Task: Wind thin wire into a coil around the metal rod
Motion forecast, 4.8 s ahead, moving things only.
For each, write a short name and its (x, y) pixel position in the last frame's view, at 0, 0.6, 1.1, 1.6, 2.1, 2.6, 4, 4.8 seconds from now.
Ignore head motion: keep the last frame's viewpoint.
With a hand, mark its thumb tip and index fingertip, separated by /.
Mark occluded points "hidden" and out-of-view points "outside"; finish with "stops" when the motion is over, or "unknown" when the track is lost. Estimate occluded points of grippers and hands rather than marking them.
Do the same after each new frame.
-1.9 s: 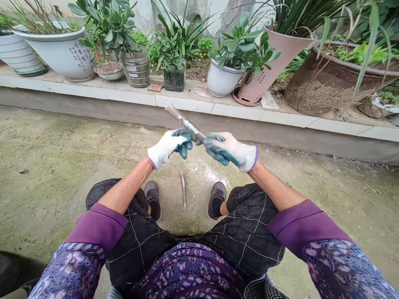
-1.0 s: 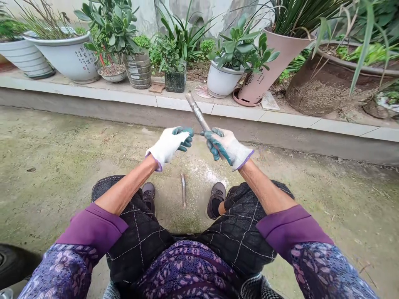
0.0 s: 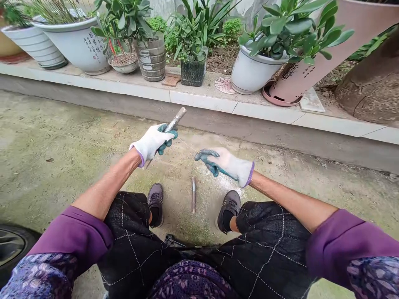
thick metal rod with wire coil: (165, 135) (190, 145) (194, 152) (197, 168) (192, 162) (186, 153) (192, 166) (197, 155)
slim stick wound with wire: (193, 195) (203, 201) (194, 200) (185, 197) stops
left hand: (176, 135)/(176, 134) (195, 153)/(194, 151) (201, 163)/(202, 161) (198, 177)/(197, 177) (188, 163)/(189, 164) (185, 155)/(185, 156) (189, 169)/(189, 171) (198, 169)/(202, 166)
right hand: (201, 161)/(197, 162) (212, 164)/(209, 167) (215, 154)/(210, 157) (217, 155)/(214, 158) (216, 155)/(212, 158) (205, 170)/(204, 173) (214, 159)/(210, 164) (218, 154)/(214, 156)

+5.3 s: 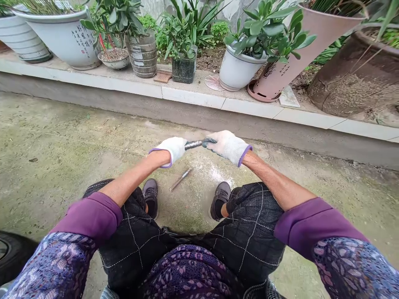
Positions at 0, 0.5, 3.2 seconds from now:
thick metal rod with wire coil: (188, 145) (183, 127) (179, 133)
left hand: (187, 152)/(186, 153) (190, 128)/(194, 134) (185, 140)/(182, 142)
right hand: (204, 147)/(206, 150) (202, 140)/(200, 143) (193, 144)/(192, 147)

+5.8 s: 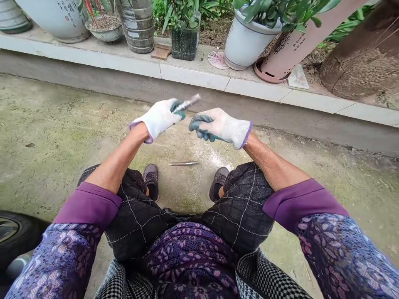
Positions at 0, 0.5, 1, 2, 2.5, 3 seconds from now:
thick metal rod with wire coil: (176, 110) (176, 106) (186, 125) (179, 112) (175, 113) (186, 120)
left hand: (185, 118)/(184, 115) (186, 116)/(186, 112) (195, 129)/(198, 128) (188, 119)/(187, 114) (189, 112)/(189, 111) (195, 126)/(195, 125)
right hand: (197, 127)/(193, 130) (199, 127)/(196, 130) (205, 119)/(203, 123) (196, 126)/(195, 129) (197, 124)/(196, 128) (203, 117)/(202, 120)

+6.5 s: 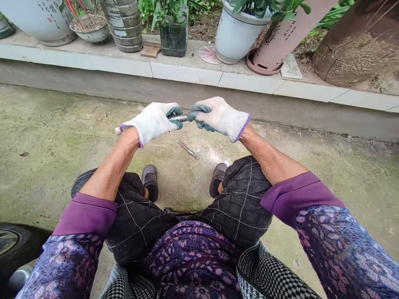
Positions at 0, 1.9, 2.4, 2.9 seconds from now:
thick metal rod with wire coil: (171, 120) (169, 116) (168, 109) (172, 96)
left hand: (180, 128)/(181, 121) (178, 119)/(180, 112) (180, 96)/(178, 95) (175, 75)/(164, 69)
right hand: (193, 119)/(192, 123) (192, 122)/(188, 126) (189, 122)/(184, 124) (181, 119)/(179, 110)

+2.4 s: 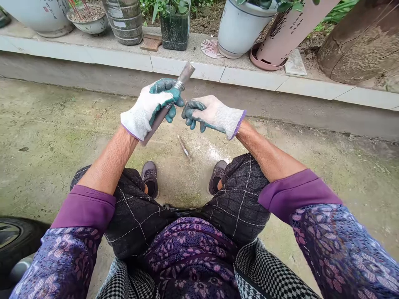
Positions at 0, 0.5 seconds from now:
thick metal rod with wire coil: (168, 104) (171, 91)
left hand: (180, 90)/(178, 89) (175, 67)/(163, 61)
right hand: (189, 118)/(184, 119) (181, 114)/(179, 105)

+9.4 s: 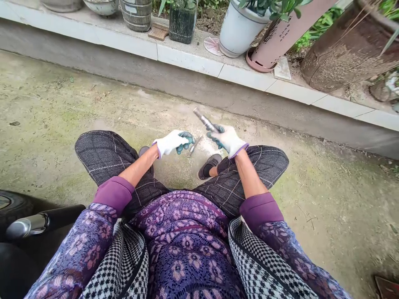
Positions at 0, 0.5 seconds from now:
thick metal rod with wire coil: (212, 128) (206, 78)
left hand: (192, 145)/(193, 145) (187, 100)/(192, 100)
right hand: (207, 135)/(207, 131) (200, 82)/(199, 89)

